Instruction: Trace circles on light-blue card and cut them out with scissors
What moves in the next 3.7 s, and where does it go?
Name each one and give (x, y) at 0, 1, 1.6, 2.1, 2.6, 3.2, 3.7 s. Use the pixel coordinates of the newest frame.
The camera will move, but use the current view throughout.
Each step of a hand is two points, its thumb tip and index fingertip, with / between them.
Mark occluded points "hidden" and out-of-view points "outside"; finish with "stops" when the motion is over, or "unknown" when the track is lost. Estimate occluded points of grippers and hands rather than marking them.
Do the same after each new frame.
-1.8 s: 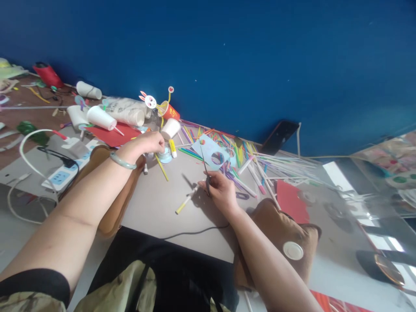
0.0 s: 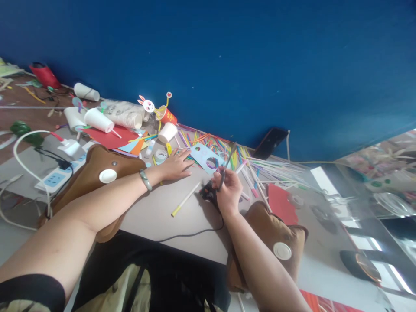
black-handled scissors: (224, 172) (228, 170) (227, 170) (227, 171) (235, 172) (225, 172) (212, 177)
light-blue card with circular holes: (206, 159) (206, 159) (205, 163) (214, 144) (228, 157) (212, 161) (187, 135)
left hand: (191, 172)/(195, 164) (190, 167)/(193, 163) (192, 168)/(197, 160) (198, 162)/(202, 154) (203, 189)/(211, 182) (206, 183)/(202, 183) (197, 152)/(195, 149)
right hand: (214, 170)/(220, 171) (220, 169)/(224, 168) (218, 170)/(221, 168) (216, 170)/(223, 167) (222, 170)/(230, 170) (211, 175)/(221, 172) (201, 178)/(208, 174)

